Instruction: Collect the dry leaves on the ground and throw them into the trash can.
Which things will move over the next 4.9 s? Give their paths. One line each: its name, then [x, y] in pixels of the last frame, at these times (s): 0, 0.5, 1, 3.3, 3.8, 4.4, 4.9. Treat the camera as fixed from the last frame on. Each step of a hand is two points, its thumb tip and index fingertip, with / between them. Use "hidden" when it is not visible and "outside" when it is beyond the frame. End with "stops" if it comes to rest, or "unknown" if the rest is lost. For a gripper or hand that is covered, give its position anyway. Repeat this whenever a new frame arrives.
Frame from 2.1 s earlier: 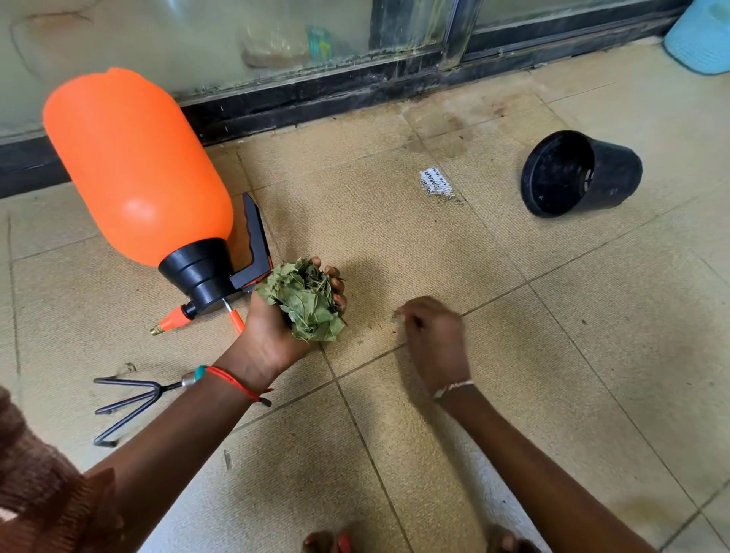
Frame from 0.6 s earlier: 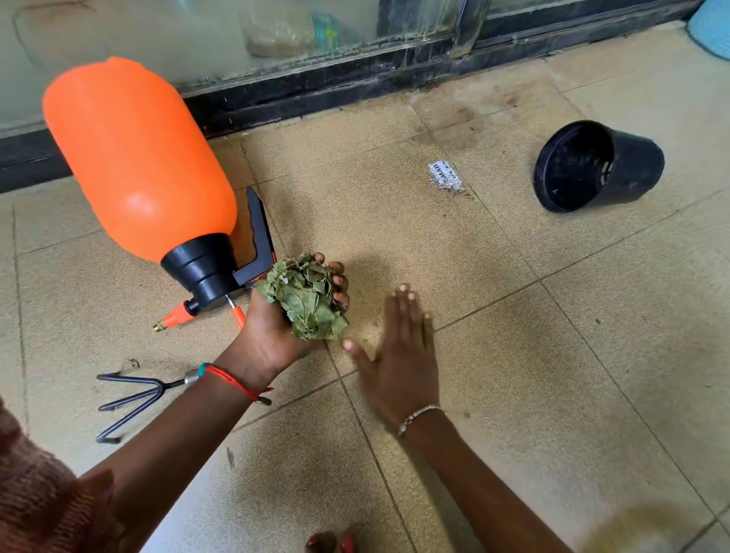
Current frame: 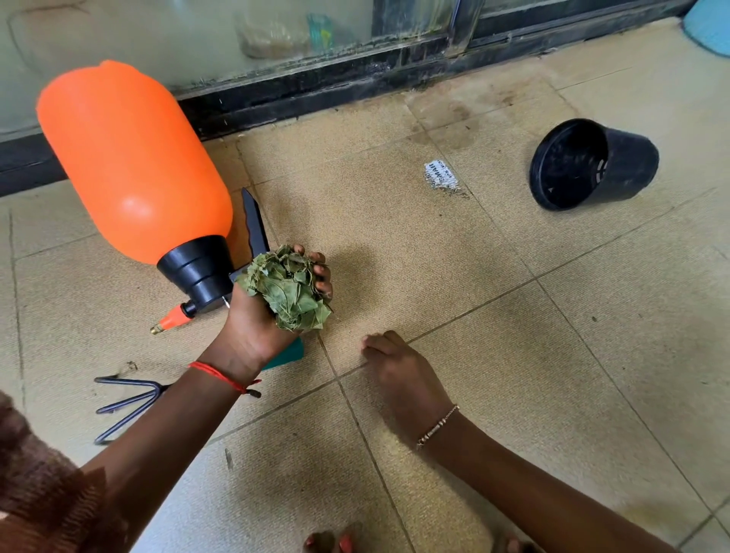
bunch of dry green leaves: [285, 288] [291, 291] [288, 222] hidden hidden hidden hidden
left hand: [295, 262]/[302, 254] [302, 266]/[307, 257] [294, 186]/[301, 176] unknown
right hand: [376, 366]/[366, 370] [384, 337]/[376, 335] [386, 165]/[385, 153] unknown

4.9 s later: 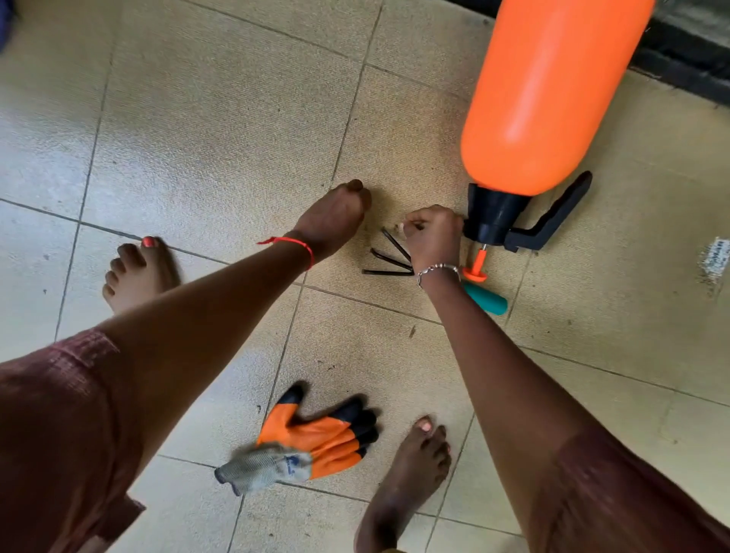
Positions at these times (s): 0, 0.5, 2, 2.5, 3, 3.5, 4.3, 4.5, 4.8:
left hand: [358, 202]/[363, 203] [334, 244]/[342, 242] [395, 330]/[402, 330] [401, 331]/[406, 330] [399, 331]/[400, 332] outside unknown
right hand: [406, 223]/[406, 218] [397, 225]/[397, 225] [502, 252]/[523, 243] [503, 251]/[502, 255] [517, 287]/[519, 297] outside unknown

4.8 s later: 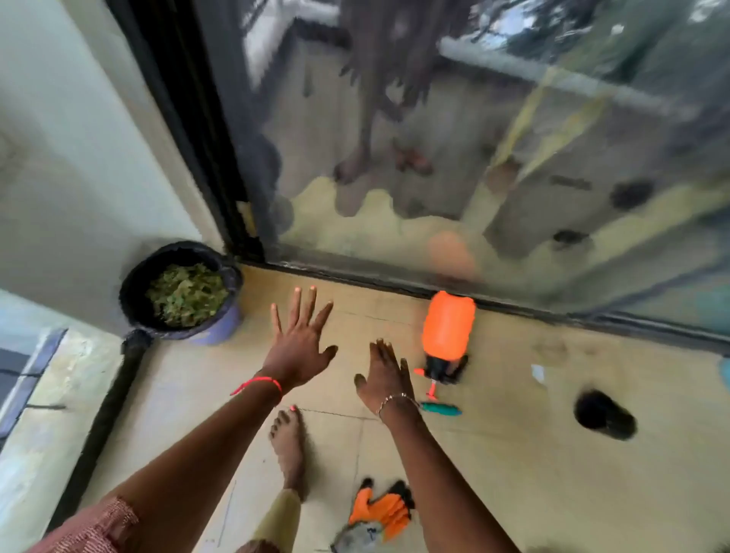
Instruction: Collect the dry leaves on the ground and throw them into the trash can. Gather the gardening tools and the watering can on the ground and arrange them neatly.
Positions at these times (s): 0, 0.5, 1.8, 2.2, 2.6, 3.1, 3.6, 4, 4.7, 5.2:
left hand: [338, 341]/[329, 293] outside outside outside outside outside outside outside outside outside
right hand: [360, 369]/[376, 334] outside outside outside unknown

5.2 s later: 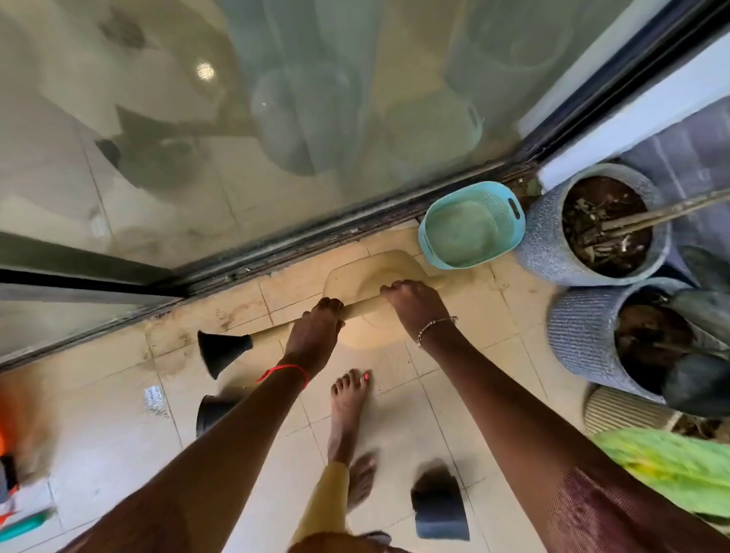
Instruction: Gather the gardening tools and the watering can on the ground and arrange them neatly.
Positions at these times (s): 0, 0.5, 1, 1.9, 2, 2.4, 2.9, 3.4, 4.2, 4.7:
orange pump spray bottle: [6, 468] [6, 468] [6, 468] [6, 468] [6, 468] [6, 468] [6, 468] [6, 468] [6, 468] outside
beige watering can: [371, 300] [370, 263] [368, 267] [374, 246] stops
left hand: [340, 318]/[340, 305] [348, 269]/[346, 259] [340, 271]/[341, 261] [244, 292]/[198, 217] [133, 337]/[57, 244] unknown
right hand: [404, 305]/[399, 325] [399, 234]/[381, 234] [391, 237]/[374, 237] [263, 283]/[250, 210] [186, 307]/[172, 213] outside unknown

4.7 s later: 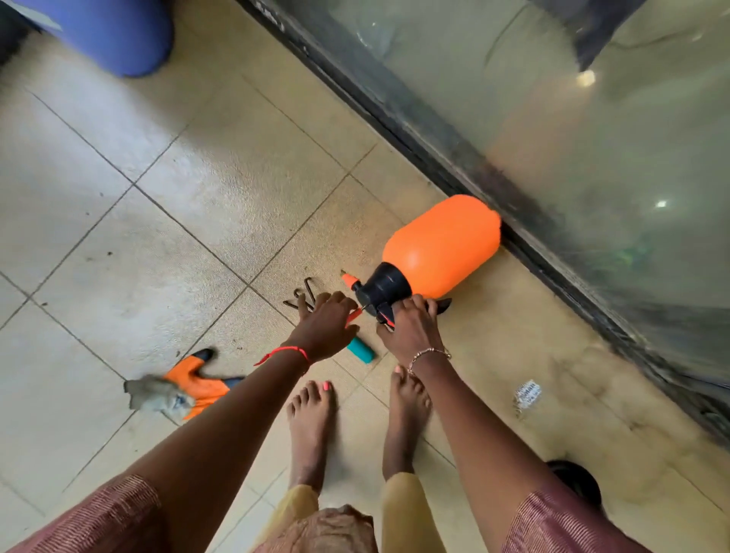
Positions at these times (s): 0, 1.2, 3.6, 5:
orange pump spray bottle: [433, 253] outside outside outside
left hand: [358, 320]/[356, 299] outside outside unknown
right hand: [378, 316]/[392, 307] outside outside unknown

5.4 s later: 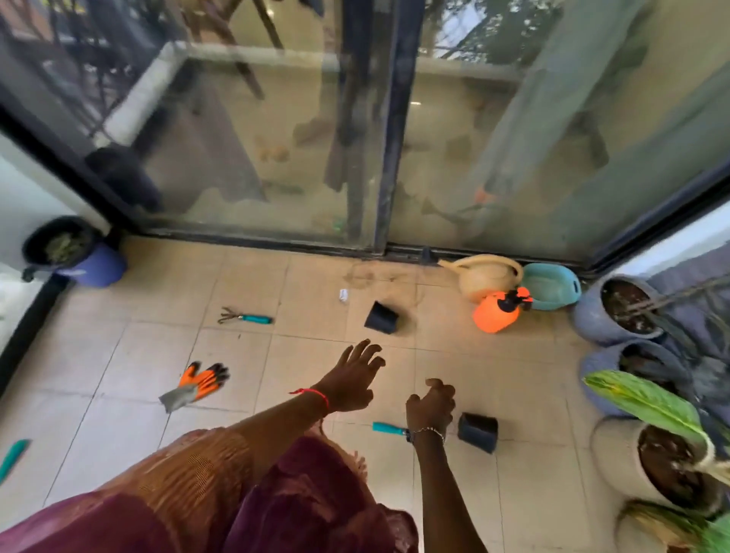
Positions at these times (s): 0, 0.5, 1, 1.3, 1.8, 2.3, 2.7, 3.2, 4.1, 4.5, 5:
teal-handled weeder: [11, 459] [11, 459] [11, 459] [11, 459] [11, 459] [11, 459] [11, 459] [2, 489] outside outside [111, 409]
left hand: [367, 386]/[381, 356] [187, 403]/[186, 371] outside outside outside outside outside outside outside outside [92, 411]/[89, 420]
right hand: [416, 399]/[425, 384] [251, 390]/[255, 378] [60, 422]/[61, 414] outside outside outside outside outside outside outside [20, 526]/[18, 524]

